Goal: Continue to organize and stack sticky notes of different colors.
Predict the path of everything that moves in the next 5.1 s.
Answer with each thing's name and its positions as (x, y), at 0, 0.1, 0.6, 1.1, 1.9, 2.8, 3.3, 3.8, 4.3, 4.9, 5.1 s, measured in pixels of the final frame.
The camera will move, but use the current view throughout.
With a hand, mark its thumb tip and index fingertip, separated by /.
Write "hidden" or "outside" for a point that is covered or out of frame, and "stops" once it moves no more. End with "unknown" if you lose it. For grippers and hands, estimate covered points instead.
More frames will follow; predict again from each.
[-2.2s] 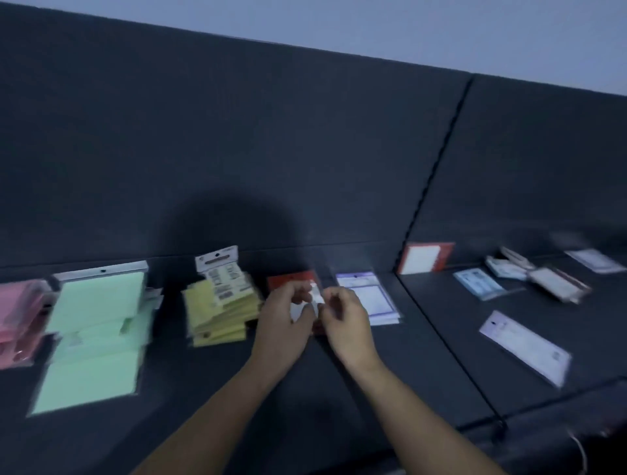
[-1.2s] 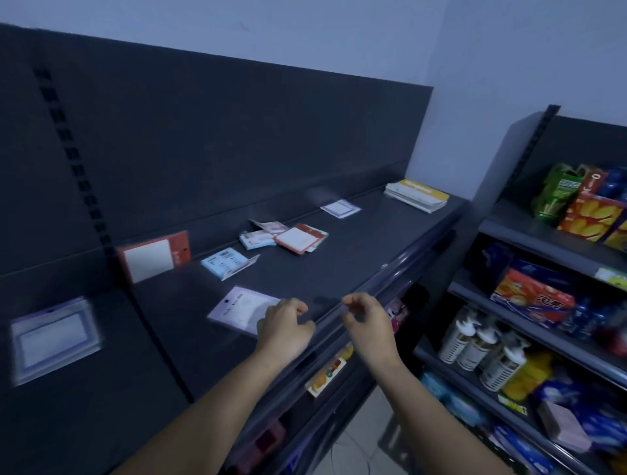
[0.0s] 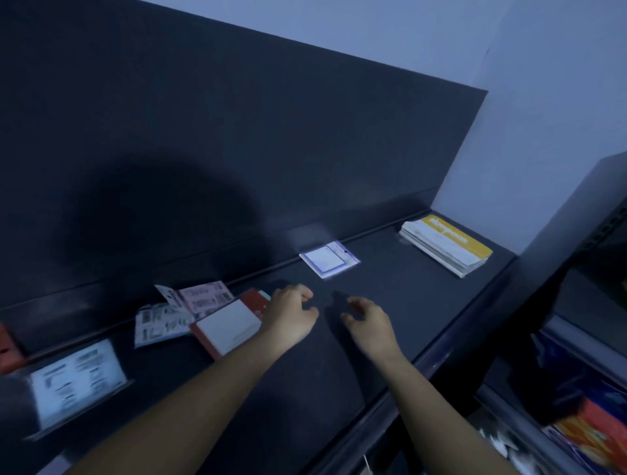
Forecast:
purple-bordered sticky note pack: (329, 260) (329, 260) (320, 260) (305, 261) (190, 355) (131, 395) outside outside outside outside outside
purple-bordered sticky note pack: (54, 466) (54, 466) (54, 466) (54, 466) (54, 466) (58, 466) outside hidden hidden hidden hidden
left hand: (312, 306)/(310, 293) (317, 297)/(313, 283) (334, 256)/(330, 250) (330, 256)/(326, 250) (76, 443)/(77, 433) outside outside unknown
right hand: (343, 314)/(348, 297) (343, 301)/(349, 285) (342, 271)/(341, 252) (352, 253)/(360, 253) (209, 363)/(203, 356) (144, 409)/(120, 416) outside unknown

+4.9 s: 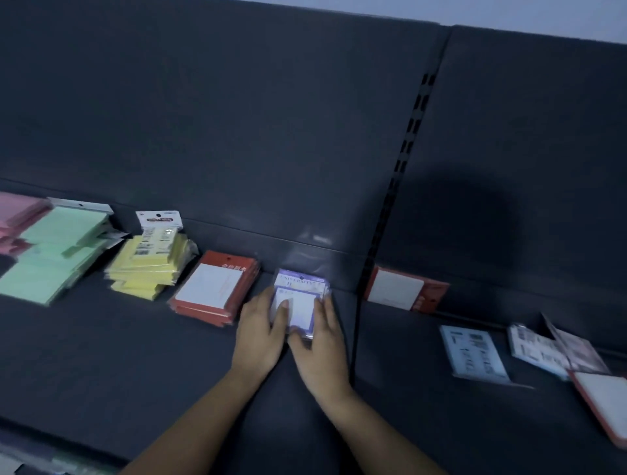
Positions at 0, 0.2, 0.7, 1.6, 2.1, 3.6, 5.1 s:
purple-bordered sticky note pack: (297, 306) (292, 303) (310, 300) stops
red and white sticky note pack: (605, 404) (605, 404) (605, 404) (605, 404) (600, 401) outside outside
small blue sticky note pack: (538, 351) (538, 351) (538, 351) (538, 351) (547, 359) (567, 416) (316, 430)
small blue sticky note pack: outside outside outside outside hidden outside (365, 423)
left hand: (285, 300)/(287, 289) (279, 301)/(275, 289) (308, 326)/(308, 318) (525, 404)/(515, 362) (575, 389)/(569, 357) (563, 474)/(553, 428) (290, 393)/(325, 408)
right hand: (292, 327)/(315, 292) (290, 319)/(307, 286) (340, 378)/(347, 351) outside (619, 441)/outside outside/(610, 462) (395, 450)/(371, 454)

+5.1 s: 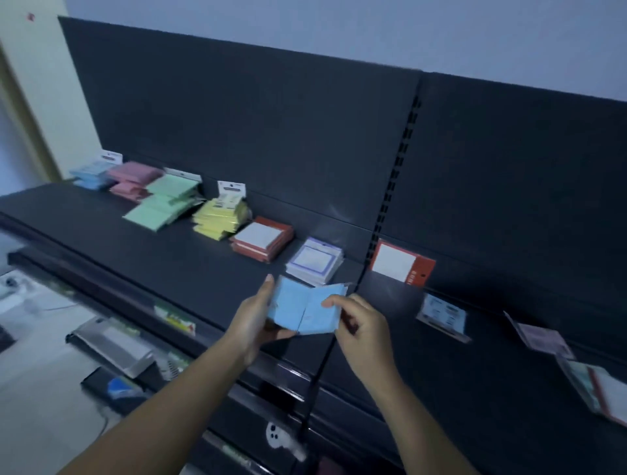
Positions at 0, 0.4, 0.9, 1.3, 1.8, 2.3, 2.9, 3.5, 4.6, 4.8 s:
small blue sticky note pack: (289, 303) (148, 266) (16, 240) (32, 192) (53, 160) (84, 166) (71, 165) stops
small blue sticky note pack: (322, 309) (172, 257) (52, 238) (31, 184) (51, 151) hidden hidden hidden hidden hidden
left hand: (274, 272)/(297, 292) (134, 254)/(150, 262) outside (6, 183)/(16, 185) (31, 156)/(37, 148) (61, 157)/(66, 155) (58, 139)/(76, 139) (183, 246)/(204, 229) (451, 343)/(475, 327) (498, 358)/(522, 340)
right hand: (337, 321)/(318, 307) (190, 261)/(177, 253) (70, 240)/(66, 219) (44, 191)/(35, 172) (44, 159)/(50, 144) (55, 166)/(73, 154) (71, 160)/(76, 147) (187, 256)/(215, 240) (461, 388)/(504, 393) (513, 403)/(554, 418)

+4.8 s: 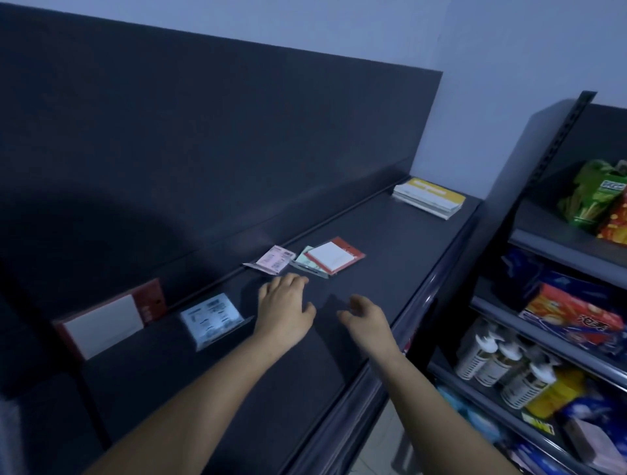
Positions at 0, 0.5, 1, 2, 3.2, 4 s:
red and white sticky note pack: (334, 256) (336, 253) (325, 241) (210, 309) outside outside
red and white sticky note pack: (112, 320) (112, 320) (112, 320) (129, 270) hidden hidden
left hand: (311, 295)/(307, 269) (337, 257)/(324, 246) (311, 242)/(304, 235) (94, 268)/(96, 270) outside outside
right hand: (338, 312)/(350, 295) (352, 256)/(347, 253) (340, 240)/(341, 238) (230, 308)/(222, 309) outside outside

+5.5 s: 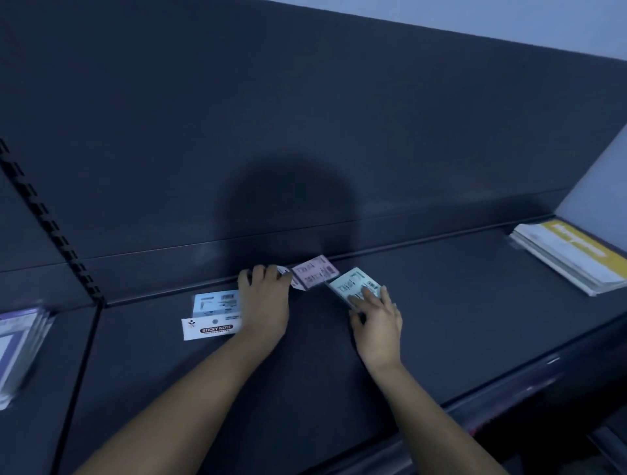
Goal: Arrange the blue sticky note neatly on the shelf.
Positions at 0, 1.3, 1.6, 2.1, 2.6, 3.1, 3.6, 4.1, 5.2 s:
wide blue sticky note pack: (217, 309) (217, 309) (233, 306) (212, 308) (90, 422) outside hidden hidden hidden
pink sticky note pack: (312, 272) (285, 343) (295, 332) (273, 325) (120, 366) outside hidden hidden outside
green sticky note pack: (356, 288) (260, 357) (271, 334) (251, 333) (88, 380) outside hidden hidden outside
left hand: (280, 288)/(289, 267) (282, 279)/(283, 276) (249, 335)/(238, 312) (198, 289)/(196, 287) (10, 358)/(65, 374) outside unknown
right hand: (353, 308)/(349, 291) (283, 309)/(284, 304) (301, 307)/(303, 300) (276, 298)/(273, 299) (96, 342)/(100, 336) outside unknown

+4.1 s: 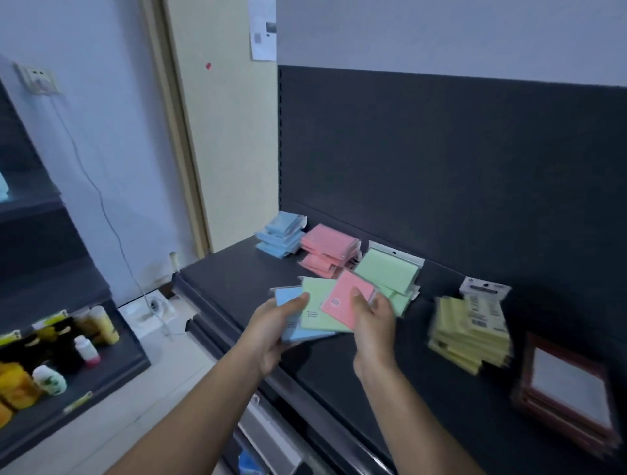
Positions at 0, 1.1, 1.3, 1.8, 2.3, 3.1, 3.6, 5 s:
wide blue sticky note pack: (293, 316) (288, 219) (291, 216) (300, 223) (302, 224) (266, 273) (262, 279) (262, 279)
small blue sticky note pack: (284, 223) (284, 223) (284, 223) (284, 223) (284, 223) (284, 223) (287, 216) (270, 248)
pink sticky note pack: (348, 299) (342, 242) (335, 237) (342, 240) stops
green sticky note pack: (319, 305) (397, 265) stops
left hand: (307, 296)/(311, 294) (279, 209)/(279, 196) (285, 204)/(283, 187) (279, 208)/(280, 213) (281, 213)/(285, 211) (247, 248)/(254, 240) (274, 228)/(282, 211) (269, 232)/(277, 216)
right hand: (354, 291)/(351, 288) (342, 234)/(354, 220) (335, 231)/(341, 220) (285, 229)/(288, 215) (289, 222)/(300, 213) (262, 250)/(276, 240) (273, 223)/(291, 212) (272, 239)/(283, 226)

